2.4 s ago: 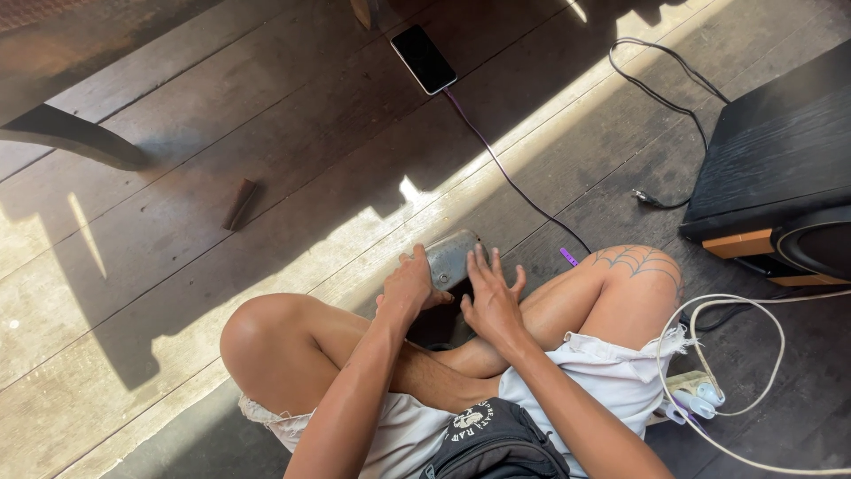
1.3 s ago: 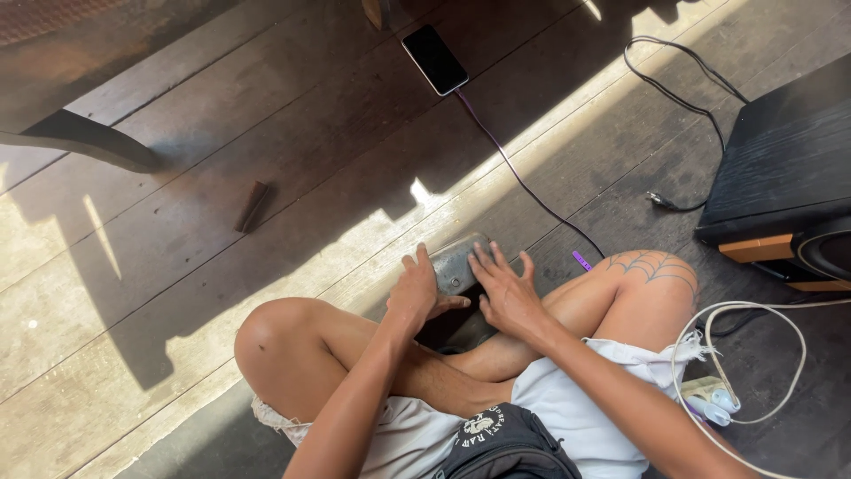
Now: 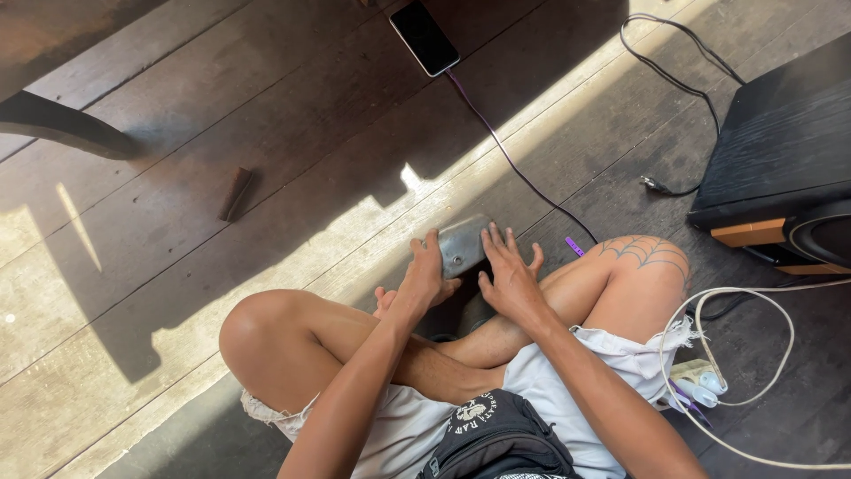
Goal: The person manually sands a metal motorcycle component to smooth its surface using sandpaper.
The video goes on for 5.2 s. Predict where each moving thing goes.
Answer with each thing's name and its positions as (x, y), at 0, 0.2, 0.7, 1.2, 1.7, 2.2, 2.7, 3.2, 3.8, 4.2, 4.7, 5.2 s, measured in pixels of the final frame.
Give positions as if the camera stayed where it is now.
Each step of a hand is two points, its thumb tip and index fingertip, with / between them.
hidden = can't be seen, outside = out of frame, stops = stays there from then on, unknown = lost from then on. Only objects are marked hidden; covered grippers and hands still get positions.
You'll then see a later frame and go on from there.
right hand: (485, 277)/(485, 234) (487, 276)/(485, 234) (480, 279)/(474, 236) (479, 285)/(468, 241) (475, 282)/(464, 246) (472, 241)/(474, 235) (478, 262)/(484, 239) (495, 256)/(483, 241) (456, 272)/(480, 243) (454, 273)/(473, 246) (460, 267)/(483, 242) (459, 262)/(488, 241)

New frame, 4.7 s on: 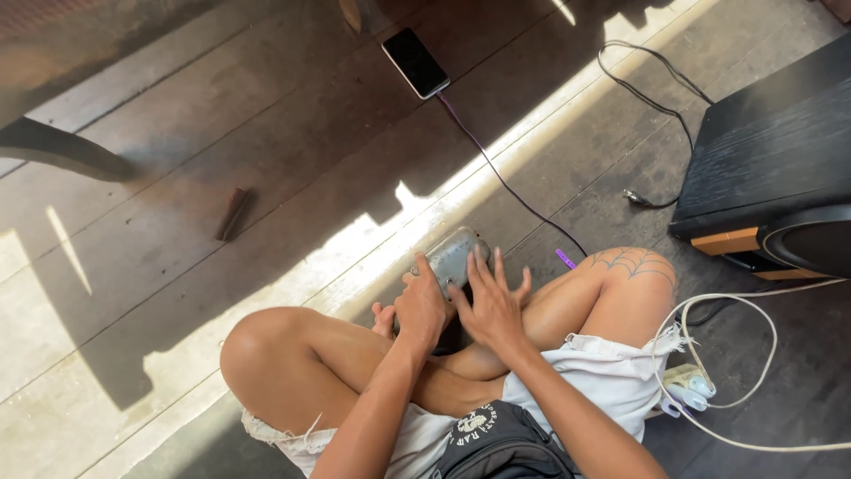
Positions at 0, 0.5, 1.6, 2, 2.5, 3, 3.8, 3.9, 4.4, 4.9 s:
grey metal motorcycle cover: (452, 261) (452, 259) (456, 264) (451, 259) (453, 261) (455, 266) (461, 272) (459, 277) (464, 281) (464, 287)
left hand: (448, 301)/(416, 259) (446, 298)/(417, 258) (455, 305)/(418, 262) (444, 296)/(418, 258) (448, 302)/(418, 260) (452, 311)/(420, 267) (453, 316)/(421, 272) (459, 320)/(422, 275) (462, 328)/(425, 278) (463, 334)/(425, 281)
right hand: (450, 283)/(472, 257) (449, 278)/(476, 257) (454, 268)/(481, 251) (447, 279)/(469, 258) (454, 284)/(478, 259) (453, 292)/(472, 269) (458, 300)/(477, 275) (459, 294)/(479, 270) (463, 314)/(482, 286) (464, 303)/(480, 274)

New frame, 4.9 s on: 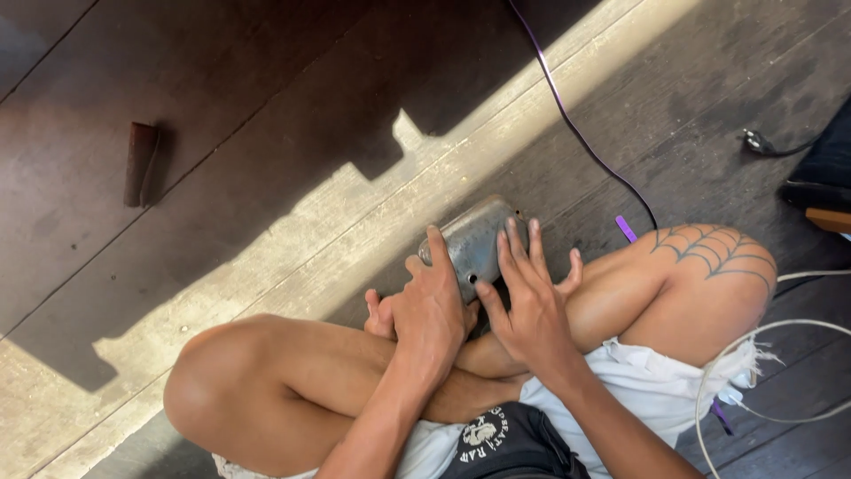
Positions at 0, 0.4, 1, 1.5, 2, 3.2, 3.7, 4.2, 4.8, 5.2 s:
grey metal motorcycle cover: (476, 245) (481, 245) (487, 251) (484, 252) (479, 240) (470, 223) (471, 228) (471, 225) stops
left hand: (470, 305)/(427, 235) (470, 306)/(432, 234) (476, 314)/(436, 236) (480, 309)/(435, 239) (466, 296)/(432, 228) (465, 268)/(429, 216) (466, 278)/(427, 219) (465, 276)/(427, 215) stops
right hand: (475, 284)/(499, 237) (482, 287)/(499, 238) (486, 299)/(498, 256) (486, 281)/(501, 239) (476, 286)/(493, 235) (475, 266)/(494, 224) (485, 268)/(497, 226) (480, 261)/(499, 218) (466, 268)/(479, 222) (472, 265)/(490, 220)

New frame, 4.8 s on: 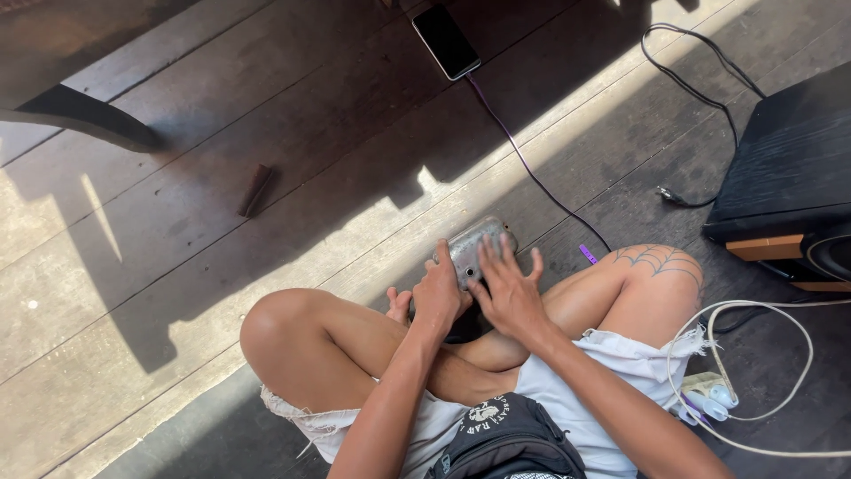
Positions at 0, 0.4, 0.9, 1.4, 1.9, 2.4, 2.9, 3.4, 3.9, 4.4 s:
left hand: (466, 293)/(439, 245) (467, 294)/(439, 244) (469, 291)/(441, 243) (477, 286)/(445, 239) (476, 283)/(447, 234) (485, 278)/(452, 230) (485, 252)/(457, 226) (481, 252)/(450, 238) (474, 258)/(447, 243) (468, 257)/(449, 245)
right hand: (470, 280)/(480, 248) (475, 275)/(488, 247) (476, 276)/(493, 247) (480, 263)/(499, 239) (480, 264)/(499, 241) (480, 264)/(500, 241) (491, 258)/(508, 239) (485, 259)/(506, 238) (473, 276)/(495, 245) (458, 319)/(486, 253)

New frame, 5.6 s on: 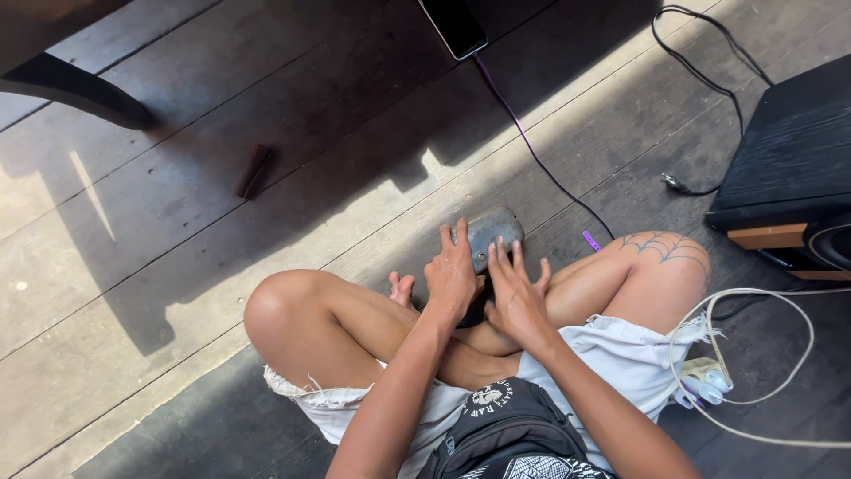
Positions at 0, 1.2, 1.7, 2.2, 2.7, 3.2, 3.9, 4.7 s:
right hand: (493, 304)/(498, 242) (499, 288)/(515, 238) (501, 289)/(515, 237) (497, 295)/(505, 242) (496, 300)/(502, 244) (501, 286)/(509, 234) (496, 297)/(499, 242) (509, 276)/(510, 223)

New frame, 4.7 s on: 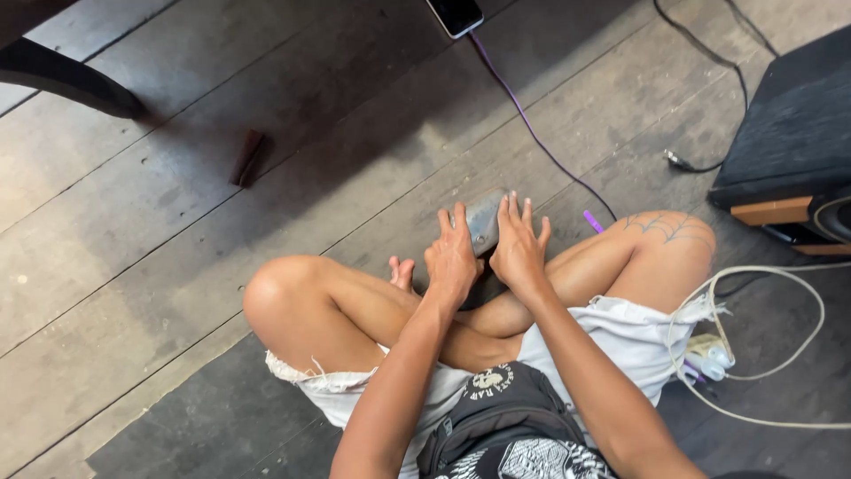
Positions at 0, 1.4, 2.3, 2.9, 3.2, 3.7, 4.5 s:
right hand: (505, 257)/(505, 203) (505, 263)/(502, 210) (504, 258)/(500, 206) (503, 263)/(497, 209) (501, 266)/(498, 212) (504, 267)/(505, 213) (500, 276)/(493, 222)

